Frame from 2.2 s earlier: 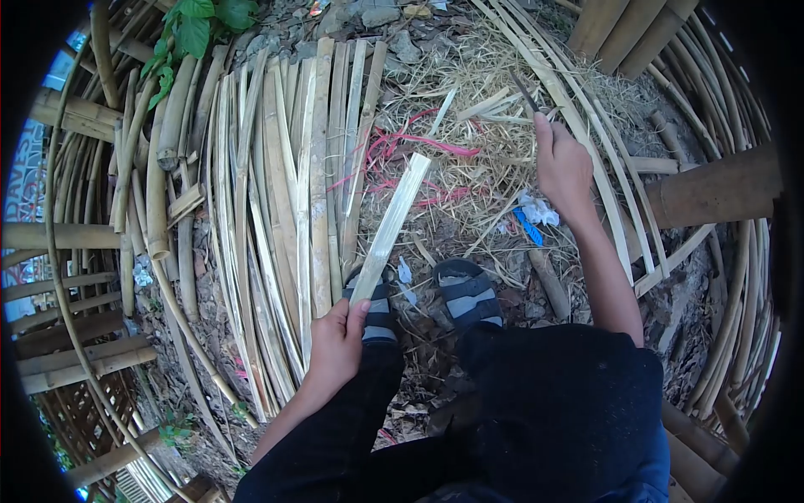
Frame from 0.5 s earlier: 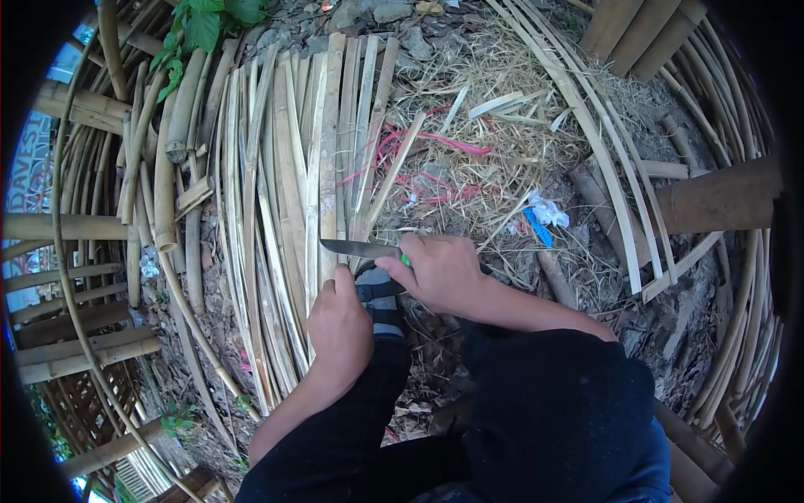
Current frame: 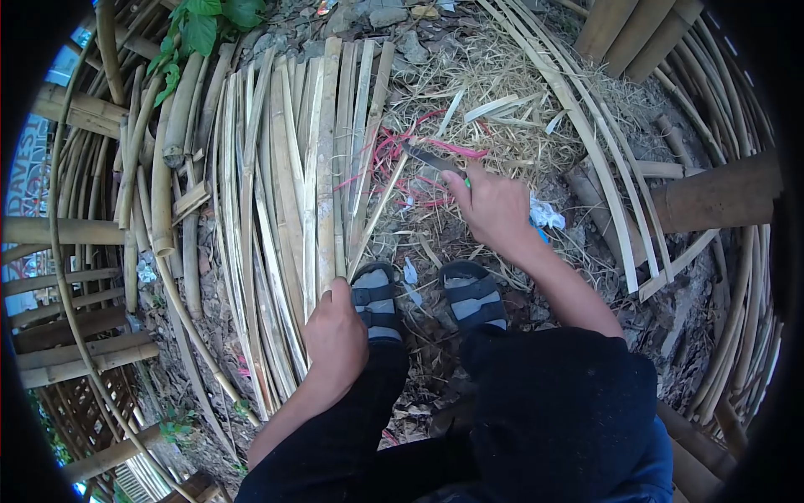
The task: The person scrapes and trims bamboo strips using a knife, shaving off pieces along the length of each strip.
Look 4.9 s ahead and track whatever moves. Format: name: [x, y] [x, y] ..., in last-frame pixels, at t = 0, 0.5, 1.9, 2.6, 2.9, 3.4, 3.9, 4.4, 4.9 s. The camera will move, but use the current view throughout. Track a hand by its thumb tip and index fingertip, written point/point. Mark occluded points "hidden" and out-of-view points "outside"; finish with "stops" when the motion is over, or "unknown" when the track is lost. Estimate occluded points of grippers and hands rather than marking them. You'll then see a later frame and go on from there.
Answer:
flat pale bamboo strip: [377, 214] [386, 206] [391, 211] [393, 208] [387, 213] [391, 211] [386, 212] stops
knife with green handle: [450, 169] [397, 236] [374, 272] [403, 238] [455, 168] [384, 246] [425, 191] [443, 173] [421, 175]
left hand: [343, 305]/[344, 297] [348, 301]/[348, 292] [352, 302]/[352, 290] [355, 302]/[356, 291] [348, 310]/[348, 302] [360, 295]/[355, 298] stops
right hand: [446, 178]/[471, 184] [396, 245]/[427, 240] [372, 286]/[406, 268] [396, 250]/[434, 237] [449, 176]/[477, 181] [384, 254]/[415, 239] [419, 199]/[448, 203] [425, 187]/[456, 191] [411, 192]/[441, 193]

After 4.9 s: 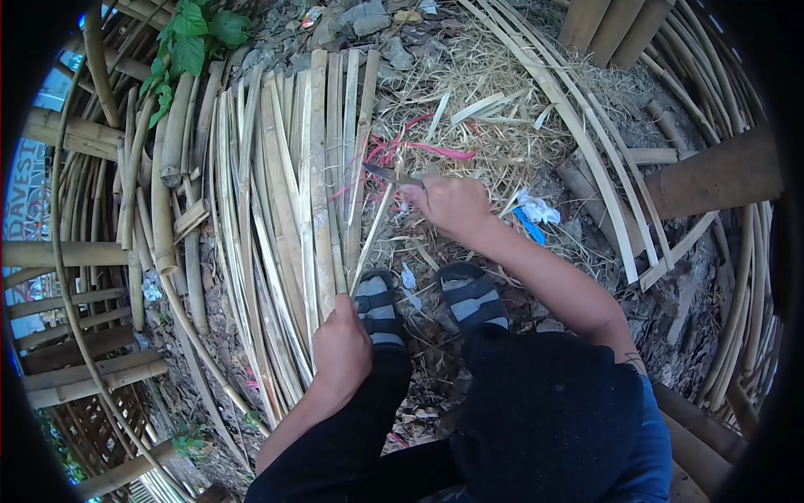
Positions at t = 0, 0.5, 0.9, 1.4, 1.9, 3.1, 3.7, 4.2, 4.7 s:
flat pale bamboo strip: [377, 224] [358, 210] [400, 214] [390, 225] [370, 224] [376, 234] [387, 227] [386, 236] [384, 230]
knife with green handle: [408, 181] [446, 153] [373, 260] [409, 224] [476, 125] [471, 121] [386, 271] [430, 199] [492, 133]
left hand: [355, 308]/[351, 314] [341, 304]/[336, 309] [361, 303]/[356, 318] [362, 300]/[355, 317] [351, 301]/[354, 320] [354, 309]/[357, 335] [359, 301]/[370, 329] stops
right hand: [400, 198]/[431, 197] [454, 164]/[467, 175] [371, 274]/[411, 255] [403, 234]/[445, 223] [482, 137]/[491, 160] [481, 127]/[497, 157] [383, 283]/[422, 266] [417, 212]/[455, 209] [494, 145]/[505, 170]

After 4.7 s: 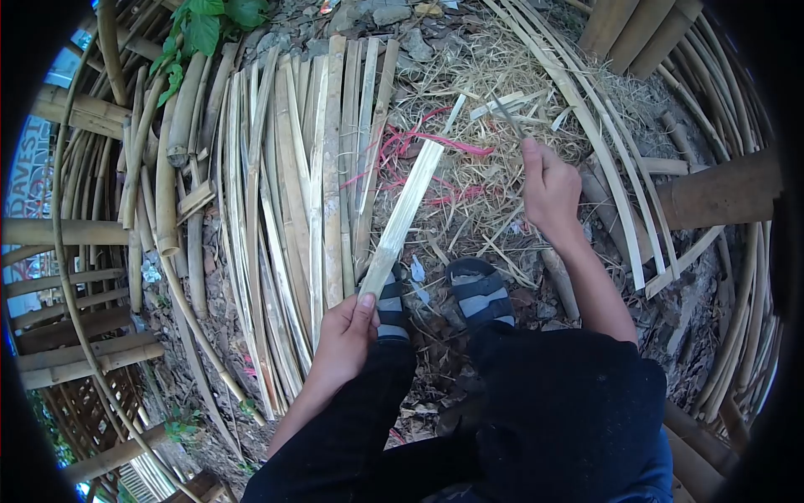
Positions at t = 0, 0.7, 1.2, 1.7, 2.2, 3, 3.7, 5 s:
flat pale bamboo strip: [402, 219] [398, 222] [389, 212] [390, 213] [400, 216] [385, 217] [402, 221] [389, 227]
knife with green handle: [518, 130] [470, 170] [385, 268] [378, 277] [399, 266] [427, 230] [399, 264] [436, 209]
right hand: [520, 142]/[527, 168] [465, 179]/[484, 197] [386, 277]/[416, 267] [378, 289]/[412, 276] [395, 277]/[431, 267] [426, 236]/[448, 246] [395, 271]/[430, 258] [430, 221]/[460, 217]

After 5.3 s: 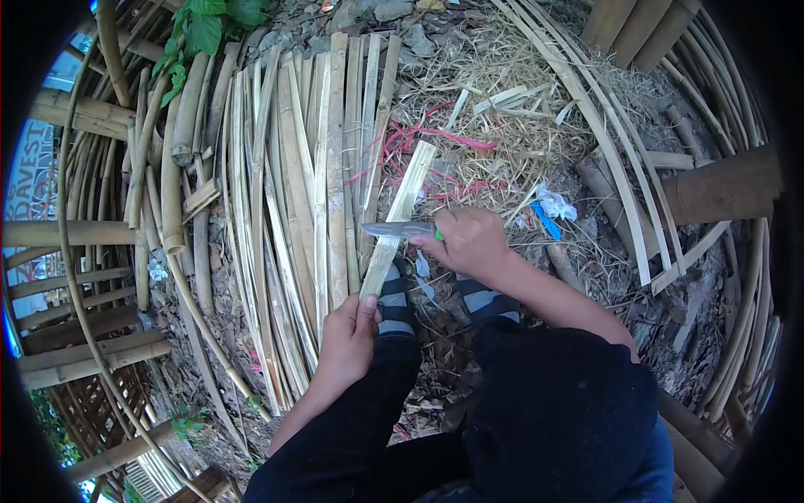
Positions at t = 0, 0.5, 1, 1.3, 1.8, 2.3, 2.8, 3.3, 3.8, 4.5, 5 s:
flat pale bamboo strip: [398, 219] [395, 226] [399, 215] [404, 226] [395, 216] [438, 221] [431, 216] [443, 229] [438, 225] [424, 233] [422, 234]
knife with green handle: [418, 230] [475, 143] [408, 233] [469, 140] [421, 257] [497, 221] [433, 278] [420, 286] [427, 267] [428, 271] [446, 243]
left hand: [367, 293]/[372, 320] [368, 298]/[372, 325] [365, 294]/[376, 327] [361, 298]/[375, 331] [362, 283]/[379, 317] [394, 280]/[409, 310] [391, 277]/[403, 301] [397, 286]/[404, 301] [396, 278]/[402, 312] [384, 283]/[392, 318] [381, 288]/[389, 321]
right hand: [413, 241]/[446, 229] [481, 136]/[507, 153] [409, 243]/[444, 236] [469, 148]/[496, 165] [423, 270]/[447, 267] [497, 229]/[473, 246] [433, 294]/[443, 280] [420, 296]/[452, 277] [428, 275]/[467, 264] [430, 278]/[453, 271] [443, 255]/[476, 244]

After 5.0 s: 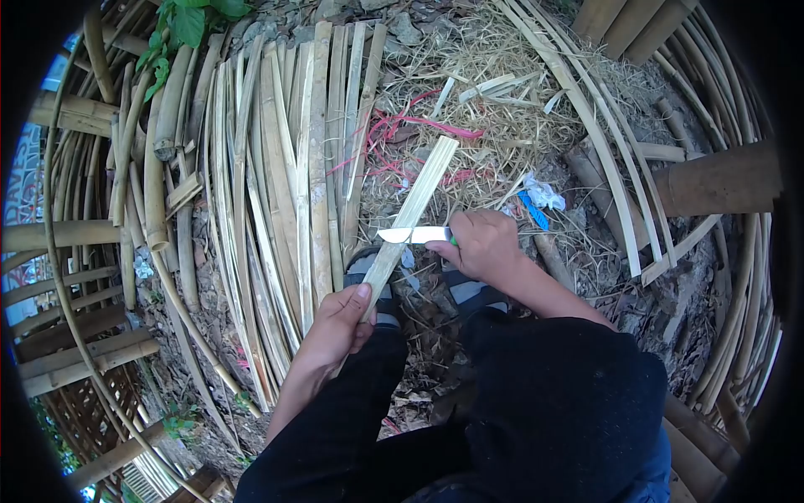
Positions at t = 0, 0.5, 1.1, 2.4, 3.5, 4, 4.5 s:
flat pale bamboo strip: [406, 224] [405, 224] [390, 199] [412, 253] [414, 206] [411, 193] [411, 206]
knife with green handle: [431, 234] [475, 173] [396, 231] [503, 161] [464, 158] [389, 266] [458, 159]
left hand: [364, 281]/[373, 315] [365, 282]/[372, 317] [365, 273]/[360, 291] [361, 290]/[361, 285] [376, 273]/[382, 291] [370, 270]/[380, 283] [373, 273]/[379, 291]
right hand: [427, 246]/[461, 234] [466, 187]/[492, 181] [403, 236]/[433, 235] [476, 157]/[482, 177] [458, 174]/[482, 179] [391, 273]/[419, 260] [455, 171]/[482, 175]

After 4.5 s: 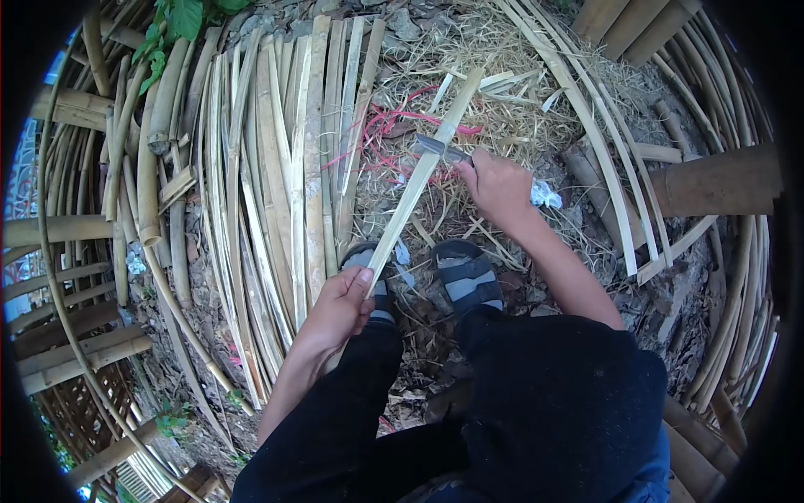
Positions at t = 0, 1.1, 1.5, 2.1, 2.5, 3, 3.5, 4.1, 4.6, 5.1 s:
flat pale bamboo strip: [408, 201] [400, 203] [410, 167] [412, 165] [401, 173] [392, 178] [402, 185] [392, 166] [392, 172] [388, 166]
knife with green handle: [456, 155] [559, 73] [384, 258] [389, 242] [382, 249] [403, 201] [500, 107] [387, 229] [420, 163] [375, 257]
left hand: [369, 269]/[374, 287] [354, 297]/[359, 317] [372, 273]/[376, 279] [373, 264]/[388, 263] [365, 265]/[375, 259] [361, 270]/[371, 269] [364, 281]/[373, 280] [357, 270]/[374, 279] [359, 274]/[373, 283] [353, 271]/[370, 279]
right hand: [453, 166]/[480, 170] [560, 80]/[564, 104] [394, 271]/[410, 255] [390, 260]/[418, 245] [389, 256]/[416, 247] [399, 226]/[424, 222] [501, 114]/[514, 136] [389, 244]/[416, 236] [415, 185]/[439, 184] [382, 270]/[406, 257]

